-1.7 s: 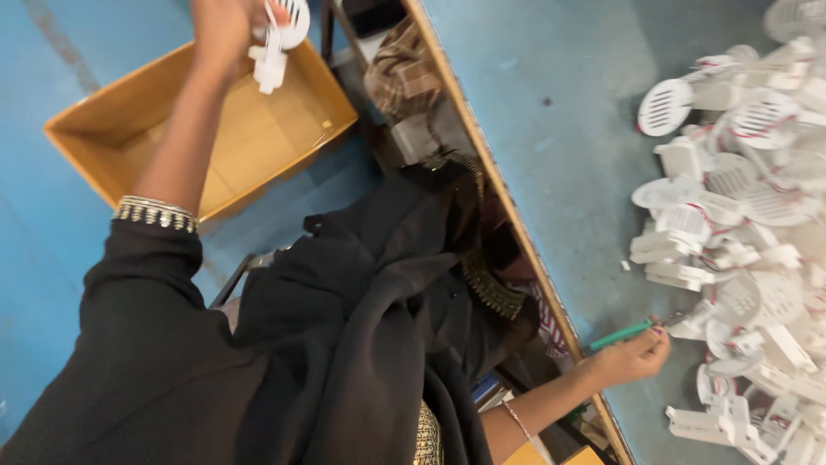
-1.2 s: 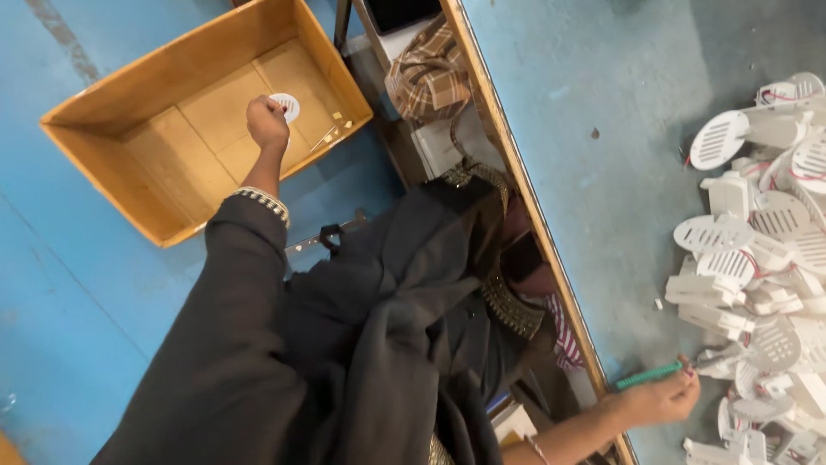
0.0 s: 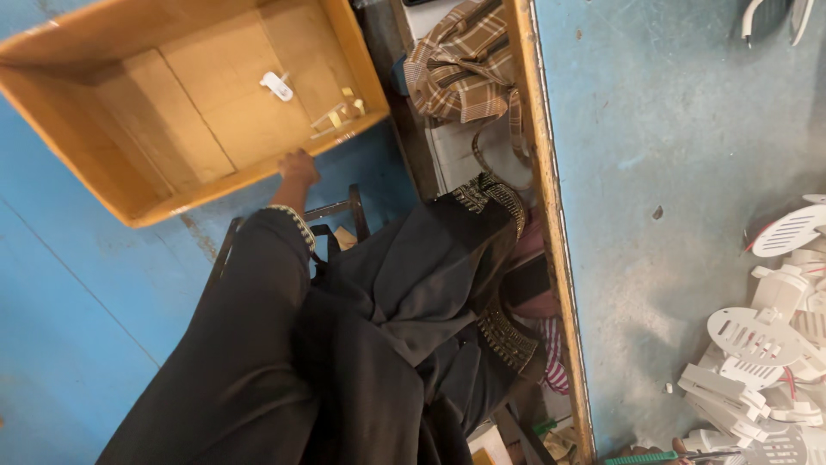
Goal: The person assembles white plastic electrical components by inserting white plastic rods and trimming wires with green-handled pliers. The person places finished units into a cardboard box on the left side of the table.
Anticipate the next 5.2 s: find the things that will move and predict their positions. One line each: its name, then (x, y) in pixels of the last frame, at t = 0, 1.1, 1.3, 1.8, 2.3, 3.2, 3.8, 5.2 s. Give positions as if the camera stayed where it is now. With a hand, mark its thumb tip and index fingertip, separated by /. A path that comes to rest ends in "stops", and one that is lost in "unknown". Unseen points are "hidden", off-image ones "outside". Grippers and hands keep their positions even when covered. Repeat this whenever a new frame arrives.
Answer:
green-handled pliers: (652, 456) outside outside outside outside outside outside (703, 464)
white plastic unit with slotted disc: (778, 15) (811, 51) (812, 50) (708, 313) (720, 329) (717, 341) (713, 347) (705, 356)
large open yellow-brown cardboard box: (194, 101) (279, 237) stops
left hand: (317, 178)/(309, 161) (763, 73)/(771, 60) (788, 81)/(781, 75) (794, 350)/(775, 339) (681, 373)/(727, 383) (704, 393)/(705, 394) (693, 407)/(695, 399) (682, 406)/(703, 412)
right hand: (664, 446)/(660, 426) outside outside outside outside outside/(641, 434) outside/(637, 438) (716, 430)/(686, 425)

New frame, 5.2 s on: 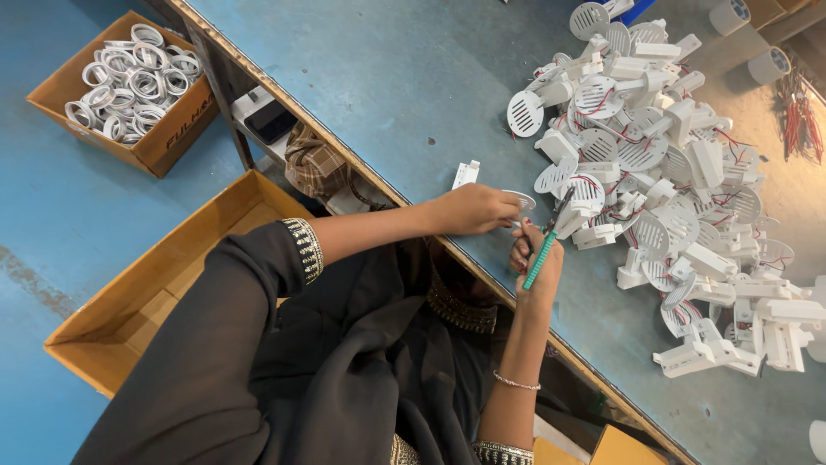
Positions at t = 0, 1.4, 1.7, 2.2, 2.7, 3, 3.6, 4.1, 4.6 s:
green-handled pliers: (546, 245) (531, 238) (535, 243) (519, 237) (525, 242) (566, 273) (535, 308) (514, 316) (510, 306)
left hand: (505, 224)/(515, 217) (501, 225)/(517, 220) (504, 230)/(513, 223) (500, 227)/(505, 226) (506, 232)/(505, 231) (504, 234)/(510, 232) (513, 238)/(512, 231) (512, 242)/(513, 239) (517, 248)/(509, 247)
right hand: (530, 221)/(520, 234) (532, 232)/(526, 239) (538, 232)/(529, 246) (518, 239)/(517, 239) (534, 237)/(526, 241) (565, 261)/(542, 255) (528, 298)/(521, 285) (515, 306)/(503, 287) (503, 293)/(510, 270)

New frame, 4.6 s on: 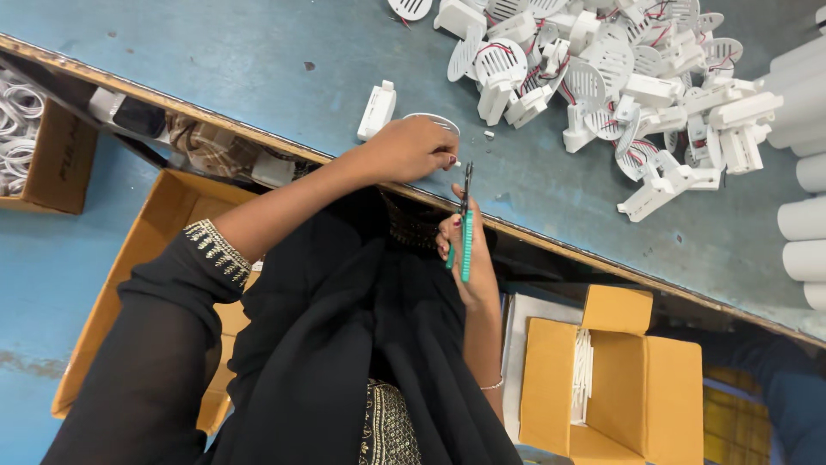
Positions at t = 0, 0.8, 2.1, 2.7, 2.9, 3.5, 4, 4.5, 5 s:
left hand: (450, 162)/(443, 162) (445, 163)/(447, 162) (443, 165)/(439, 169) (450, 164)/(444, 167) (451, 164)/(446, 166) (449, 164)/(446, 167) (447, 162)/(448, 167) (460, 171)/(459, 178) (461, 169)/(465, 177)
right hand: (449, 217)/(453, 187) (440, 216)/(444, 185) (462, 210)/(447, 188) (449, 218)/(446, 182) (459, 214)/(447, 183) (442, 222)/(452, 182) (459, 216)/(452, 180) (458, 231)/(466, 186) (492, 220)/(463, 191)

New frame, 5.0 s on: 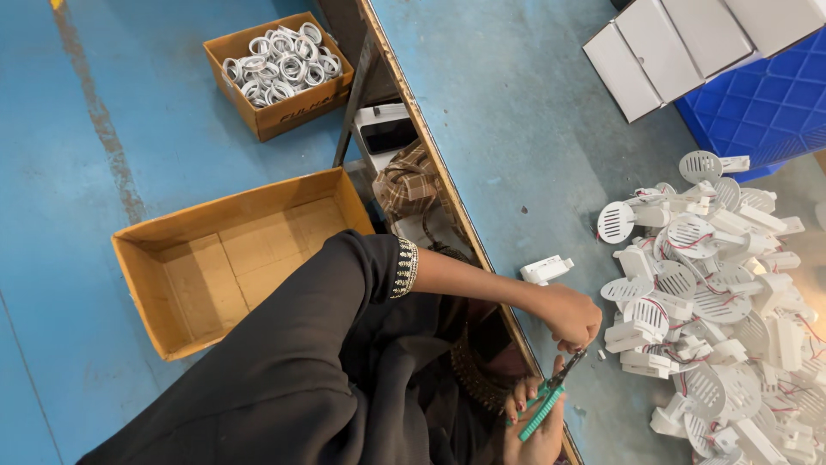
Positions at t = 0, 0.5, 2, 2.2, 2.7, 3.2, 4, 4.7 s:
green-handled pliers: (549, 391) (554, 380) (573, 378) (596, 412) (641, 400) (635, 408) stops
white plastic unit with slotted disc: (551, 274) (551, 269) (556, 271) (557, 264) (572, 291) (567, 287) (576, 270) (578, 270)
left hand: (571, 343)/(568, 351) (572, 337)/(570, 343) (576, 336)/(566, 337) (569, 326)/(565, 329) (580, 292)/(597, 282) (564, 280)/(565, 277) (569, 261)/(568, 262) (569, 262)/(567, 265)
right hand: (573, 399)/(559, 359) (551, 377)/(560, 357) (551, 372)/(571, 353) (599, 405)/(580, 377) (607, 388)/(628, 382) (575, 305)/(570, 298) (583, 276)/(583, 275) (574, 274)/(576, 276)

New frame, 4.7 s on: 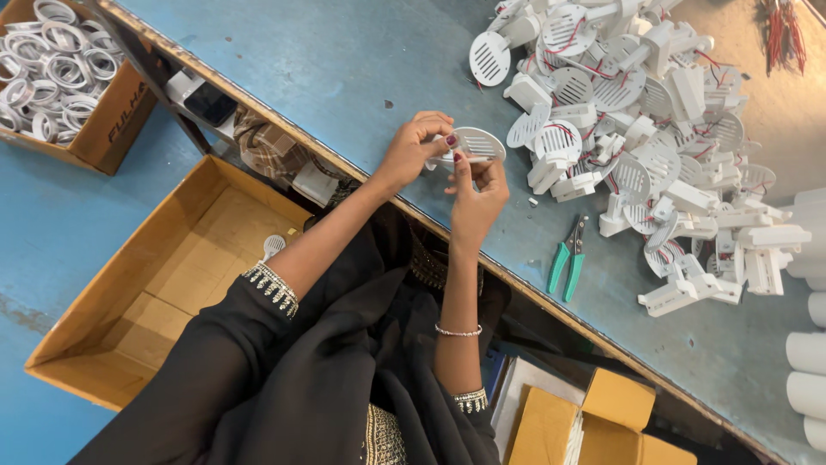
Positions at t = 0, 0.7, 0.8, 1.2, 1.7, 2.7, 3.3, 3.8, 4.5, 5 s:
white plastic unit with slotted disc: (465, 146) (465, 151) (463, 151) (460, 160) (468, 159) (468, 166) (466, 165) (469, 168) stops
left hand: (454, 141)/(455, 144) (456, 144)/(455, 143) (456, 146)/(456, 143) (468, 186)/(472, 166) (467, 183)/(464, 172) (467, 190)/(465, 181) (465, 192)/(463, 182) (467, 201)/(462, 187) (471, 198)/(476, 184) (469, 191)/(469, 173)
right hand: (460, 155)/(464, 155) (482, 161)/(482, 156) (487, 162)/(487, 156) (484, 170)/(483, 170) (488, 170)/(487, 172) (493, 193)/(491, 187) (488, 201)/(488, 199) (487, 196)/(486, 200) (495, 197)/(490, 197) (511, 203)/(505, 201)

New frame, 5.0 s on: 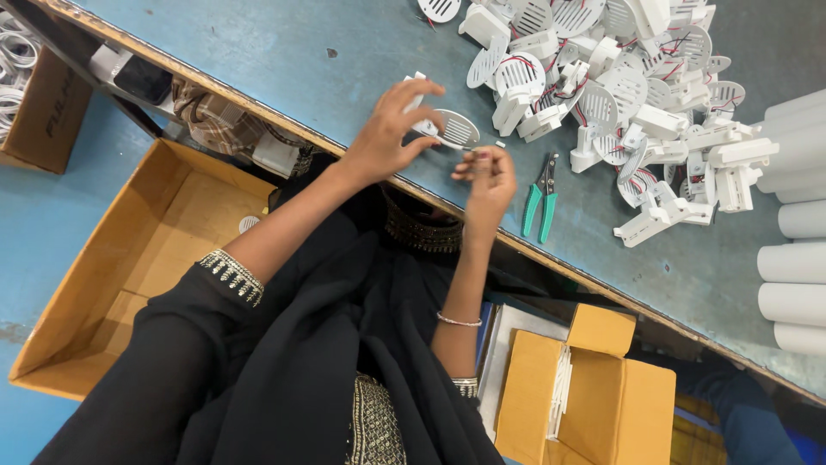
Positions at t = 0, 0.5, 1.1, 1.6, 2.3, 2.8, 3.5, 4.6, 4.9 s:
green-handled pliers: (541, 198) (541, 198) (541, 198) (541, 198) (541, 198) (541, 198) (457, 143) (525, 204) (527, 207)
white plastic unit with slotted disc: (439, 121) (381, 107) (150, 259) (210, 210) (210, 210) (210, 210) hidden hidden hidden
white plastic unit with slotted disc: hidden hidden hidden hidden (534, 75) (465, 115) (318, 161) (458, 151) (459, 150)
left hand: (436, 145)/(434, 125) (347, 118)/(348, 105) (155, 261)/(143, 264) (187, 215)/(167, 205) (355, 148)/(362, 144) (476, 132)/(490, 115) (341, 147)/(336, 142) (487, 172)/(487, 170) (488, 165)/(486, 165)
right hand: (483, 153)/(476, 152) (505, 163)/(501, 158) (494, 160)/(494, 157) (496, 164)/(496, 159) (511, 69)/(516, 65) (489, 134)/(492, 127) (488, 170)/(469, 147) (503, 177)/(499, 173) (509, 176)/(501, 177)

